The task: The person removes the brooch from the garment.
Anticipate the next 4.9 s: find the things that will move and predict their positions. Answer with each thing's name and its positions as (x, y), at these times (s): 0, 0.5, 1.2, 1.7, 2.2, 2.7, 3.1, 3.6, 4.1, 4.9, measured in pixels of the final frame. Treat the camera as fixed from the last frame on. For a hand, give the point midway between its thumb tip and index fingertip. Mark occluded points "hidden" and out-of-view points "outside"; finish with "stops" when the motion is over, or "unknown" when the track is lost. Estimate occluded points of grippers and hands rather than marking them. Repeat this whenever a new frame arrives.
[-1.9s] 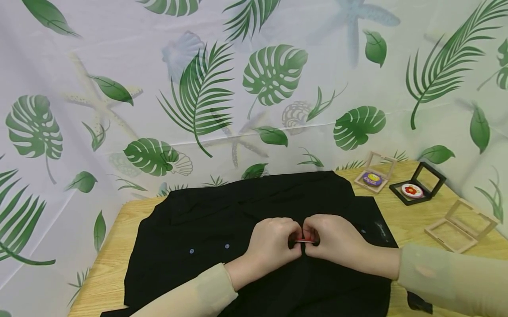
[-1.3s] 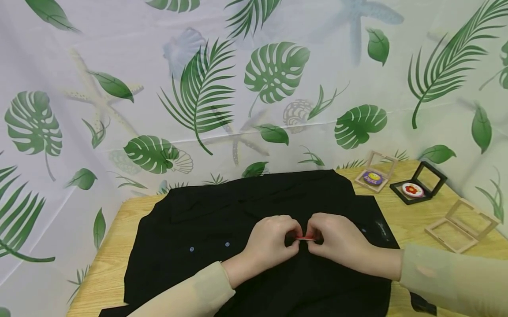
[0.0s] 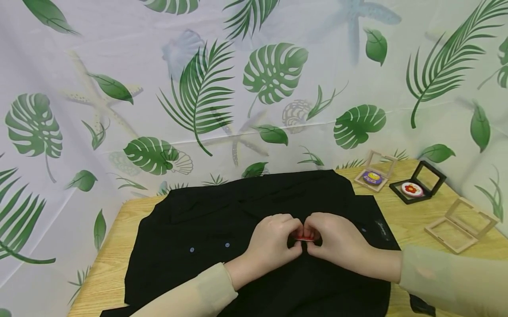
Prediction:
round red brooch: (305, 239) (306, 238) (306, 236) (308, 233) (307, 228) (306, 228) (305, 231) (303, 232) (303, 235) (304, 239)
right hand: (312, 234) (312, 233) (312, 231) (311, 228) (313, 223) (312, 223) (309, 225) (309, 227) (308, 230) (312, 234)

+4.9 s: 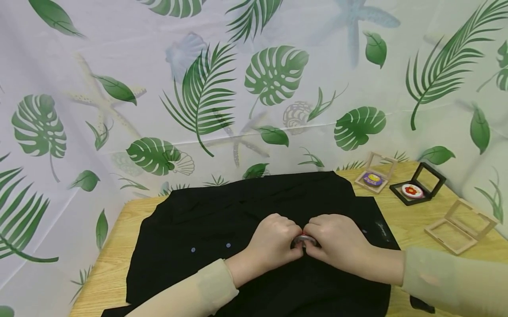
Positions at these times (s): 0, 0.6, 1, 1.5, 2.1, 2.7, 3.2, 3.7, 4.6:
round red brooch: (305, 240) (302, 236) (303, 237) (302, 235) (306, 236) (305, 234) (305, 228) (306, 233) (303, 237)
left hand: (299, 235) (300, 232) (302, 233) (301, 232) (304, 232) (302, 229) (301, 225) (302, 227) (295, 231)
right hand: (312, 234) (309, 231) (312, 232) (308, 231) (311, 232) (310, 228) (309, 223) (311, 228) (306, 232)

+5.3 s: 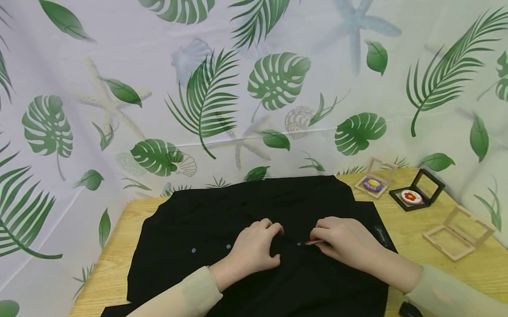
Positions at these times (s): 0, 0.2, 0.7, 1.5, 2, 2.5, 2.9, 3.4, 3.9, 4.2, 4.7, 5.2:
round red brooch: (316, 242) (320, 242) (329, 241) (354, 241) (379, 238) (396, 237) (409, 236) (425, 235) (439, 235) (444, 234) (450, 236) (451, 234)
left hand: (287, 238) (286, 241) (282, 249) stops
right hand: (317, 236) (320, 236) (329, 236) (353, 237) (373, 234) (390, 232) (405, 232) (423, 234) (433, 234) (438, 233) (445, 235) (443, 232)

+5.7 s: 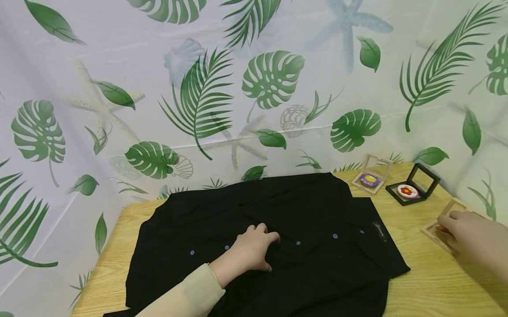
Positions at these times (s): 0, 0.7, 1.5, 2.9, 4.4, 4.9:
right hand: (435, 229) (431, 222) (433, 227) (434, 230) (412, 227) (393, 222)

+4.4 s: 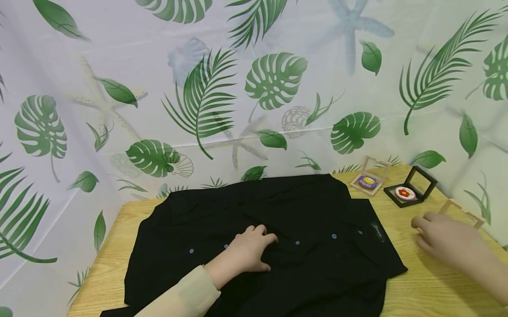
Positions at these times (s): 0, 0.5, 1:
right hand: (410, 227) (392, 223) (378, 223)

